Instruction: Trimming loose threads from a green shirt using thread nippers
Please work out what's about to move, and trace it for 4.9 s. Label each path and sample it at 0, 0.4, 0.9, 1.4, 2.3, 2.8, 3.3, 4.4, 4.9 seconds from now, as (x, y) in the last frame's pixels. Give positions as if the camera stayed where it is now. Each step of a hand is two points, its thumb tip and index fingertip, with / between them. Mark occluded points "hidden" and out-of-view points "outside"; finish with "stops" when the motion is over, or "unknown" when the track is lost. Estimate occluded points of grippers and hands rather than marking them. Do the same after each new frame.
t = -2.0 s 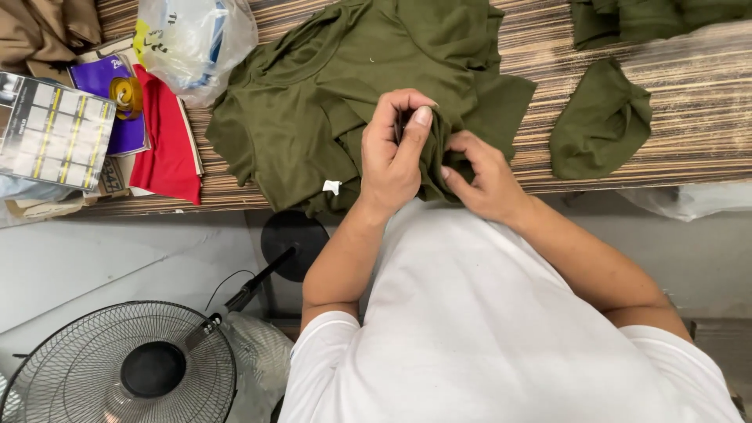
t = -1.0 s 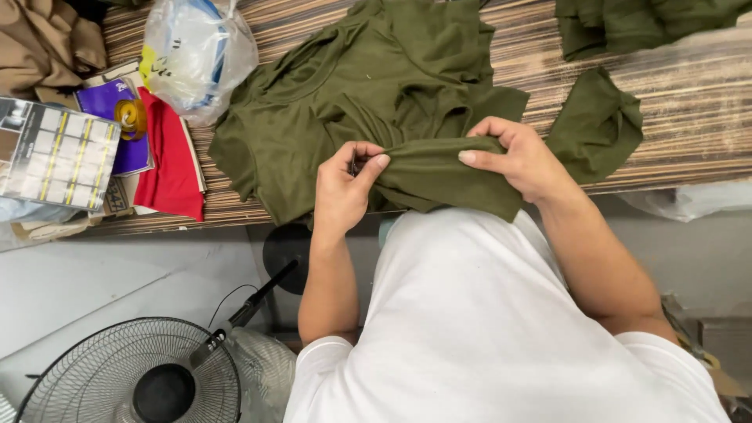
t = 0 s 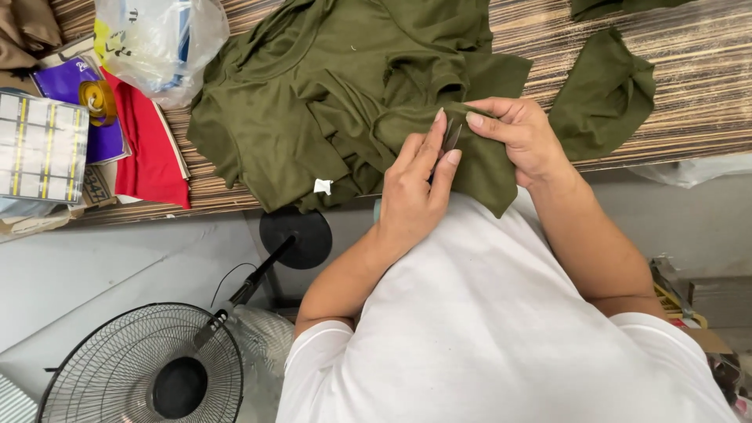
olive green shirt: (362, 94) (360, 98) (361, 97) (352, 98) (335, 109) (340, 107) (341, 105) (332, 107) (338, 104)
blue-handled thread nippers: (449, 141) (449, 144) (406, 142) (390, 142) (403, 166) (410, 161) (412, 154) (385, 170) (359, 132)
left hand: (452, 155)/(441, 115) (450, 157)/(440, 118) (427, 132)/(410, 129) (429, 144)/(400, 108) (413, 173)/(405, 134) (418, 170)/(413, 131) (417, 164)/(411, 126) (407, 171)/(395, 132) (363, 134)/(365, 98)
right hand: (469, 119)/(459, 107) (469, 119)/(456, 112) (474, 114)/(465, 111) (455, 123)/(447, 122) (451, 142)/(439, 131) (456, 142)/(444, 131) (453, 139)/(441, 132) (423, 157)/(423, 143) (436, 159)/(424, 137)

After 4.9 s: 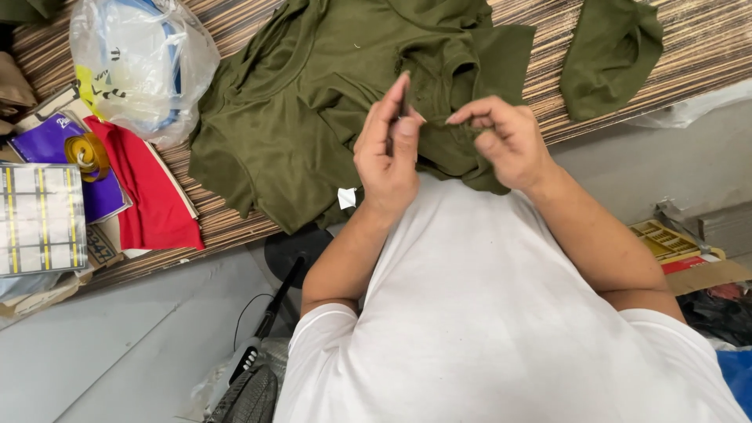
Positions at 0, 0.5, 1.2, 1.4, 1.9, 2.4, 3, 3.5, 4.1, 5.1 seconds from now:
blue-handled thread nippers: (397, 120) (424, 130) (426, 122) (420, 118) (415, 117) (410, 148) (380, 154) (366, 156) (364, 156) (385, 124)
left hand: (403, 122)/(398, 84) (460, 121)/(458, 131) (442, 105)/(437, 125) (435, 101)/(433, 119) (437, 101)/(450, 122) (422, 113)/(439, 127) (371, 116)/(388, 135) (366, 118)/(375, 148) (395, 137)/(386, 133) (411, 111)/(409, 108)
right hand: (484, 131)/(456, 115) (523, 117)/(456, 90) (472, 123)/(465, 117) (475, 126)/(463, 121) (462, 131)/(459, 127) (435, 121)/(446, 114) (434, 146)/(410, 125) (441, 130)/(432, 132) (463, 66)/(454, 85) (482, 59)/(480, 43)

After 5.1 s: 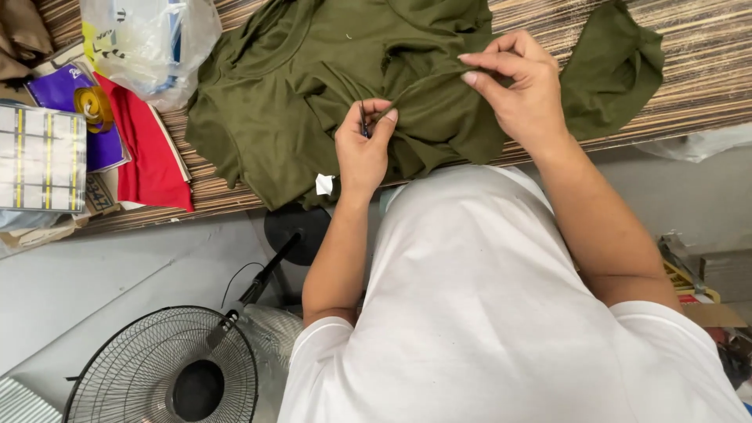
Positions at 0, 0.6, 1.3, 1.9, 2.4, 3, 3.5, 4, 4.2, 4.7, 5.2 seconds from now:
blue-handled thread nippers: (364, 122) (351, 116) (442, 122) (400, 107) (405, 103) (366, 108) (417, 103) (423, 98) (425, 91) (416, 94) (418, 100)
left hand: (391, 113)/(389, 110) (379, 105)/(370, 91) (458, 119)/(460, 90) (429, 91)/(433, 95) (432, 88)/(437, 98) (383, 85)/(394, 96) (412, 114)/(411, 101) (421, 94)/(413, 99) (423, 81)/(420, 86) (412, 85)/(419, 84) (427, 84)/(419, 87)
right hand: (466, 72)/(465, 56) (471, 106)/(464, 98) (461, 122)/(454, 56) (456, 109)/(450, 89) (449, 112)/(448, 103) (463, 121)/(466, 119) (464, 98)/(464, 94) (474, 113)/(502, 114) (469, 122)/(476, 124) (469, 125)/(463, 119) (458, 121)/(462, 115)

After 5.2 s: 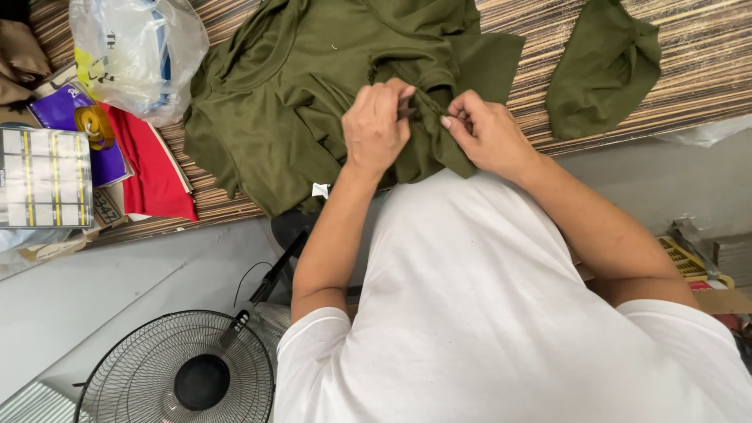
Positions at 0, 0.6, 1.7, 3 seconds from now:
blue-handled thread nippers: (404, 108) (389, 113) (366, 93) (341, 90)
left hand: (412, 92)/(405, 95) (375, 102)/(389, 105) (359, 50)/(370, 93) (333, 49)/(349, 89)
right hand: (448, 125)/(452, 118) (460, 117)/(466, 88) (436, 108)/(429, 97) (433, 126)/(436, 119)

